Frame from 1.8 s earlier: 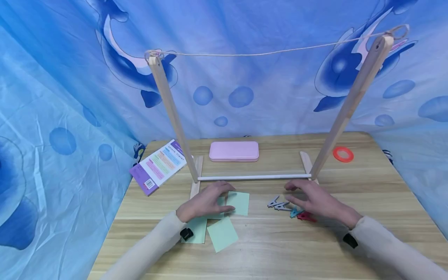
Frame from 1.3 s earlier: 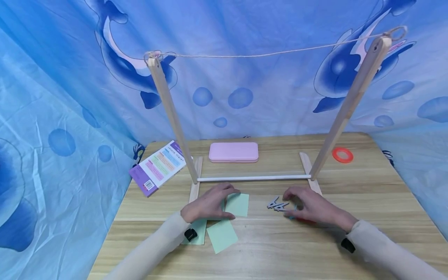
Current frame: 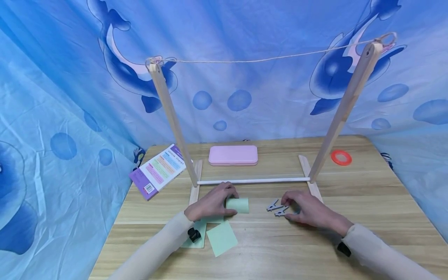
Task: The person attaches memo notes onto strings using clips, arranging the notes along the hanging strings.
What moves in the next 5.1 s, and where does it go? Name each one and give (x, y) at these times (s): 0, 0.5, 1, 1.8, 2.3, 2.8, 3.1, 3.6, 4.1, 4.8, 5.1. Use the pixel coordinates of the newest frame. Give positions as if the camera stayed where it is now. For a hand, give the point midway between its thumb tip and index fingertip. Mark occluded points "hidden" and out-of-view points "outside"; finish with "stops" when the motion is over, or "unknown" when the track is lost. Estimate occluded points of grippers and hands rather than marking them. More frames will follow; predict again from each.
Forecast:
green memo note: (238, 205) (238, 204) (238, 202) (237, 199) (236, 199) (234, 186) (234, 174) (235, 163) (232, 148) (223, 119) (219, 108)
gray clothespin: (281, 212) (280, 210) (281, 206) (282, 200) (279, 190) (275, 176) (270, 166) (262, 154) (254, 145) (244, 118) (235, 103)
left hand: (234, 207) (235, 205) (236, 204) (232, 198) (229, 191) (224, 182) (221, 173) (220, 164) (214, 153) (206, 131) (204, 122)
right hand: (280, 213) (280, 211) (281, 209) (282, 200) (278, 193) (275, 176) (269, 165) (261, 154) (254, 145) (243, 117) (234, 98)

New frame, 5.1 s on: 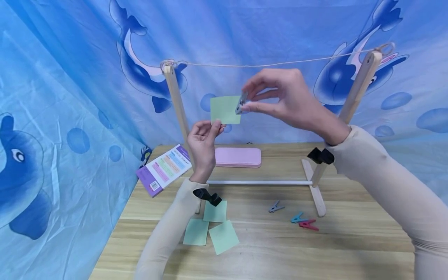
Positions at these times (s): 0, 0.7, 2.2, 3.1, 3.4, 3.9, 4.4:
green memo note: (225, 110) (223, 94) (202, 80) (199, 84) (200, 84) (203, 90) (204, 96)
gray clothespin: (242, 103) (226, 68) (199, 50) (196, 62) (195, 61) (198, 67) (201, 74)
left hand: (211, 122) (205, 106) (188, 95) (182, 96) (182, 97) (185, 98) (195, 100)
right hand: (241, 100) (223, 56) (194, 32) (186, 49) (185, 49) (198, 52) (215, 58)

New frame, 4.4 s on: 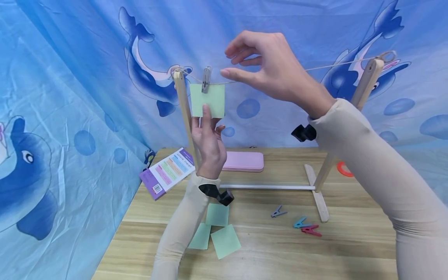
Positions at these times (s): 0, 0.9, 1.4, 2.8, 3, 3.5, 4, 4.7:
left hand: (200, 104) (233, 137) (232, 158) (219, 204) (217, 207) (213, 208) stops
right hand: (221, 64) (261, 103) (270, 131) (278, 194) (277, 198) (276, 205) (275, 208) (276, 210)

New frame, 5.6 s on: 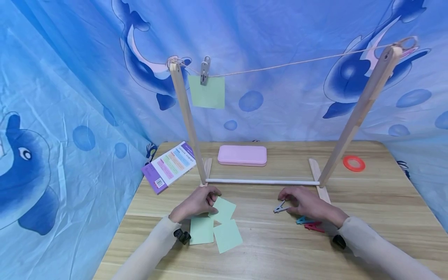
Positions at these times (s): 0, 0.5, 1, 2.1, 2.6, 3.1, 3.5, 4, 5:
green memo note: (223, 210) (225, 210) (223, 207) (229, 194) (234, 186) (238, 179) (242, 171) (248, 159) (259, 135)
gray clothespin: (281, 208) (281, 208) (280, 206) (283, 198) (284, 191) (286, 179) (282, 168) (279, 155) (277, 124)
left hand: (214, 205) (217, 205) (216, 198) (215, 189) (217, 186) (221, 181) (224, 174) (230, 163) (241, 141)
right hand: (279, 208) (280, 208) (280, 207) (280, 198) (282, 189) (285, 180) (284, 171) (279, 155) (278, 121)

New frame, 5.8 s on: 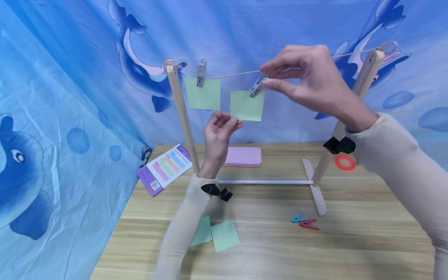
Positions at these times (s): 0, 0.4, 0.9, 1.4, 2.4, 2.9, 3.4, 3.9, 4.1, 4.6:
green memo note: (247, 105) (246, 98) (246, 93) (242, 90) (242, 94) (243, 96) stops
gray clothespin: (258, 86) (251, 68) (243, 62) (239, 61) (244, 76) (245, 76) (241, 77) stops
left hand: (230, 117) (228, 112) (228, 107) (224, 106) (222, 108) (223, 112) (225, 118) (226, 133) (226, 142) (225, 167)
right hand: (262, 79) (255, 57) (242, 49) (236, 48) (238, 67) (239, 69) (255, 66) (274, 99) (282, 116) (290, 155)

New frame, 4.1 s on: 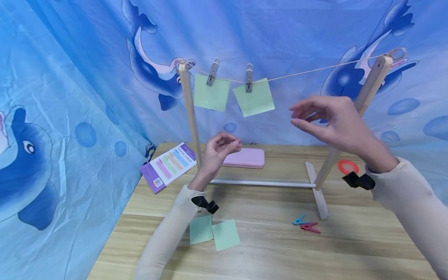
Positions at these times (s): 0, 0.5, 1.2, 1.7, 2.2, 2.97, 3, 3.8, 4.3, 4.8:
left hand: (232, 142) (230, 166) (231, 202) (225, 222) (225, 227) (223, 230) (223, 230) (224, 226) (226, 220) (228, 217)
right hand: (290, 118) (296, 156) (299, 195) (300, 209) (302, 220) (308, 229) (308, 230) (313, 233) (313, 231) (313, 226)

